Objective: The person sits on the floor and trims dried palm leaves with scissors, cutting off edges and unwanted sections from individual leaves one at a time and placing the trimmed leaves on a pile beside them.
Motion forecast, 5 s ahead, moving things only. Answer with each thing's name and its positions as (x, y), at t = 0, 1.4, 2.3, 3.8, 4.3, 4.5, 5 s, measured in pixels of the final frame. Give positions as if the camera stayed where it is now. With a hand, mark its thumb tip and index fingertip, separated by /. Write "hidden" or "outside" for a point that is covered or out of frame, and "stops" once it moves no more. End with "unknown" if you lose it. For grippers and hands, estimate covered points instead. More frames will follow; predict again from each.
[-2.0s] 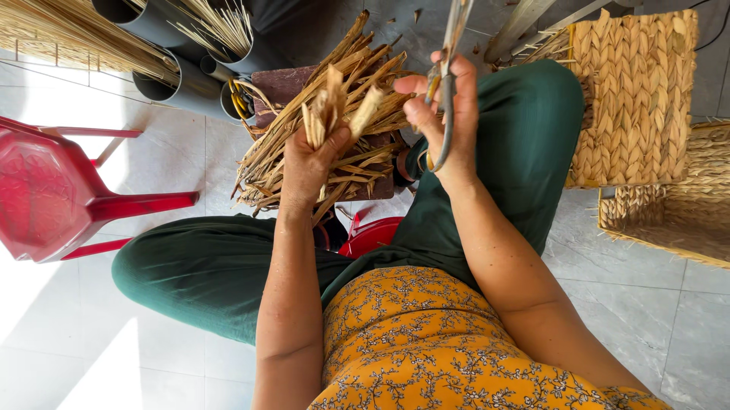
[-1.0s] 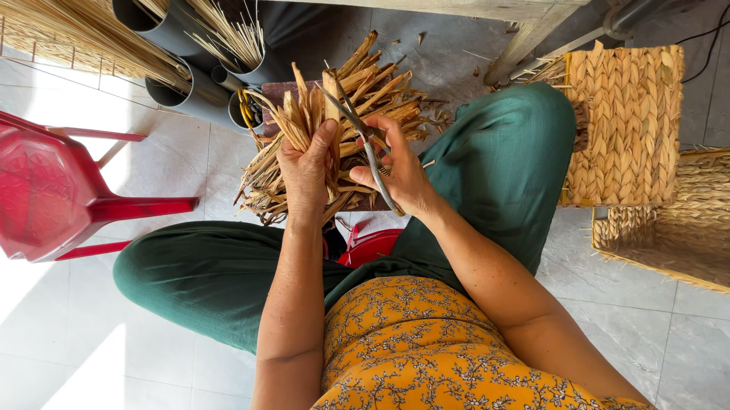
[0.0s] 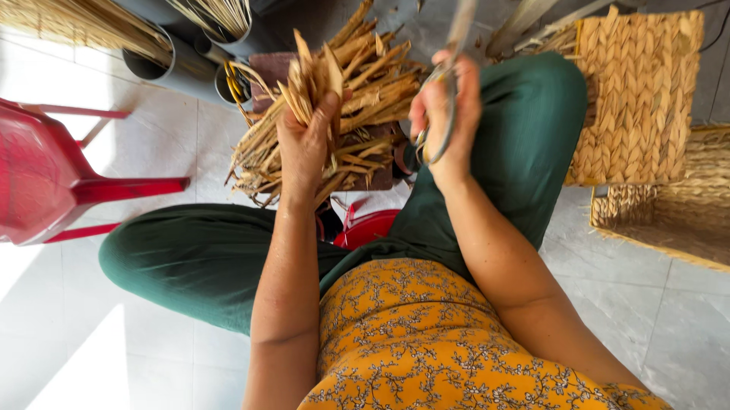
large metal scissors: (449, 71) (402, 84) (373, 97) (373, 98) (429, 69) stops
bunch of long dried palm leaves: (313, 97) (297, 94) (319, 102) (316, 106) (267, 104) (278, 90) (313, 72)
left hand: (332, 96)/(335, 89) (323, 98)/(312, 89) (343, 107)/(346, 109) (342, 110)/(346, 114) (275, 81)/(281, 80) (305, 75)/(302, 74) (331, 80)/(319, 78)
right hand: (429, 83)/(436, 59) (385, 111)/(405, 70) (354, 132)/(378, 87) (358, 129)/(373, 92) (408, 90)/(413, 71) stops

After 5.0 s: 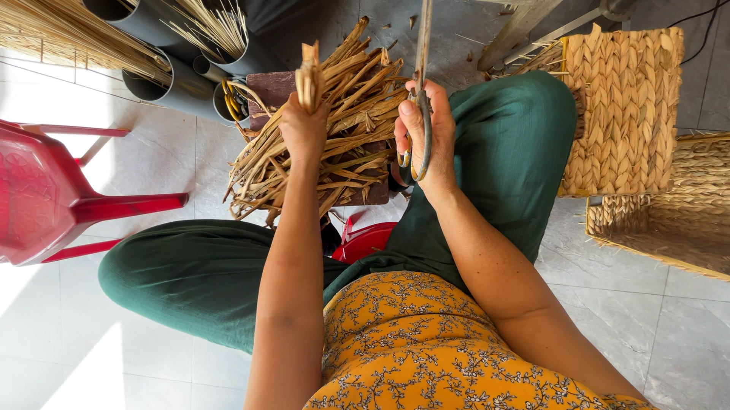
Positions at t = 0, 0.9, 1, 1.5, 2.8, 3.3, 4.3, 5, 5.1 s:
large metal scissors: (420, 93) (367, 115) (368, 116) (374, 117) (471, 78) (389, 112) (435, 88) (443, 80) (435, 87)
bunch of long dried palm leaves: (308, 91) (305, 118) (306, 118) (314, 119) (361, 125) (281, 120) (333, 118) (326, 116) (311, 116)
left hand: (326, 98)/(314, 97) (332, 118)/(336, 113) (336, 119)/(339, 114) (344, 121)/(342, 116) (364, 137)/(352, 131) (316, 125)/(308, 113) (349, 130)/(338, 121) (343, 123)/(338, 119) (336, 125)/(334, 120)
right hand: (402, 106)/(406, 88) (348, 145)/(371, 106) (349, 145)/(372, 106) (353, 142)/(374, 111) (467, 83)/(460, 69) (373, 132)/(387, 100) (418, 96)/(421, 81) (430, 93)/(430, 80) (420, 100)/(421, 84)

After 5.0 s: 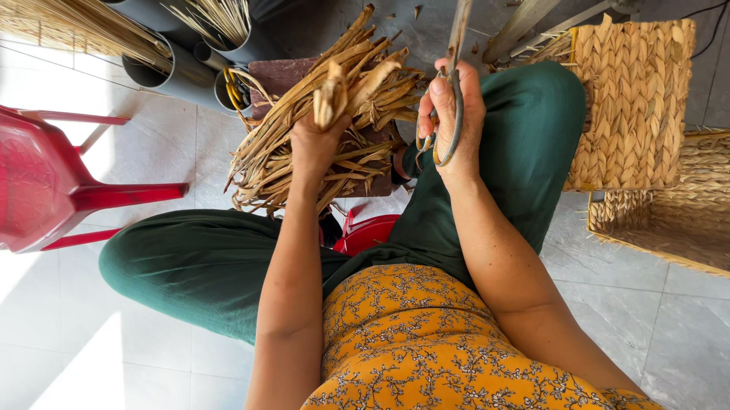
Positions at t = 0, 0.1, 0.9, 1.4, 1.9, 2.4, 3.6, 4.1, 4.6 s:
large metal scissors: (451, 68) (442, 75) (378, 106) (381, 107) (441, 83) (463, 74) (330, 130) stops
bunch of long dried palm leaves: (330, 105) (315, 105) (298, 112) (315, 114) (316, 107) (385, 138) outside outside (28, 353)
left hand: (347, 112)/(342, 108) (340, 113)/(337, 108) (325, 119)/(327, 114) (346, 122)/(342, 114) (344, 117)/(335, 105) (384, 155)/(368, 143) outside outside unknown
right hand: (438, 81)/(437, 68) (427, 88)/(428, 72) (357, 136)/(378, 94) (358, 132)/(379, 96) (421, 92)/(430, 70) (457, 78)/(457, 58) (338, 170)/(333, 117) (92, 363)/outside (204, 273)/(200, 250)

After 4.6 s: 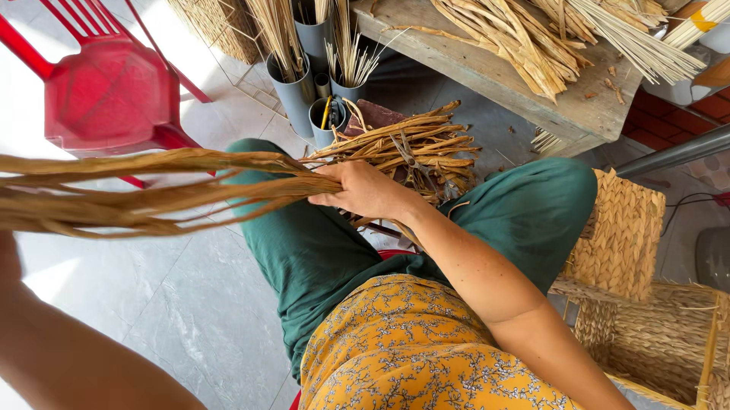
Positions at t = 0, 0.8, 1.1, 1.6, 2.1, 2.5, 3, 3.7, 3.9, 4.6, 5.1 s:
large metal scissors: (411, 162) (411, 162) (411, 162) (411, 162) (414, 164) (427, 189) (443, 186) (436, 203) (443, 205) (448, 199) (443, 187)
bunch of long dried palm leaves: (160, 194) (343, 206) (318, 185) (318, 172) (317, 168) (314, 172) (319, 175) (324, 178) (323, 177) (323, 180) (327, 186)
right hand: (317, 200)/(314, 186) (403, 210)/(407, 196) (486, 142)/(494, 118) (408, 188)/(420, 170) (410, 177)/(424, 163) (414, 200)/(428, 174) (434, 211)/(440, 173) (429, 221)/(436, 187) (433, 222)/(439, 186) (441, 225)/(445, 195) (431, 208)/(443, 174)

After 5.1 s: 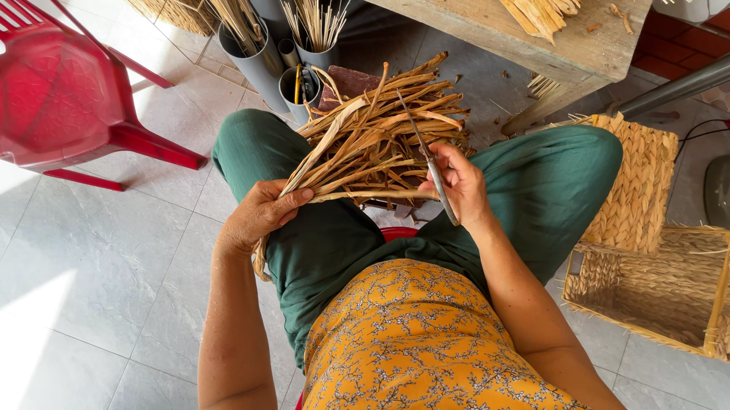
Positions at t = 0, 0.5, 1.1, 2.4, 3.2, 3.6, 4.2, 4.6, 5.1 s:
large metal scissors: (430, 162) (411, 182) (412, 171) (392, 196) (367, 198) (381, 197) (396, 198) (393, 195) (404, 204)
bunch of long dried palm leaves: (299, 182) (299, 183) (302, 187) (259, 178) (255, 181) (256, 183) (266, 190) (271, 191) (272, 190)
left hand: (310, 190)/(315, 202) (314, 190)/(319, 199) (316, 195)/(323, 195) (246, 176)/(275, 194) (248, 176)/(275, 196) (261, 186)/(275, 196) (283, 199)/(287, 195) (286, 200)/(288, 202) (291, 197)/(284, 213)
right hand: (419, 189)/(429, 148) (414, 220)/(413, 177) (416, 206)/(413, 171) (401, 230)/(392, 187) (372, 230)/(370, 186) (387, 233)/(385, 186) (400, 235)/(399, 189) (395, 223)/(392, 187) (409, 235)/(408, 197)

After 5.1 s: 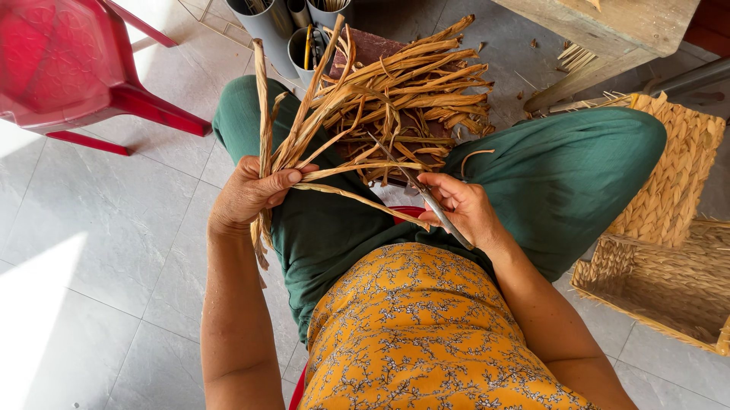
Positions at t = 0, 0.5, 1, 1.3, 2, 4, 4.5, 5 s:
large metal scissors: (417, 184) (409, 181) (432, 171) (414, 194) (388, 142) (396, 129) stops
bunch of long dried palm leaves: (277, 165) (284, 167) (263, 168) (251, 168) (263, 176) outside hidden hidden
left hand: (297, 174)/(290, 190) (305, 179)/(314, 172) (276, 177)/(280, 167) (259, 176)/(269, 168) (272, 186)/(279, 161) outside outside (364, 1)/outside
right hand: (421, 218)/(422, 177) (411, 220)/(413, 170) (443, 207)/(424, 176) (447, 202)/(403, 197) (427, 143)/(377, 155) outside unknown

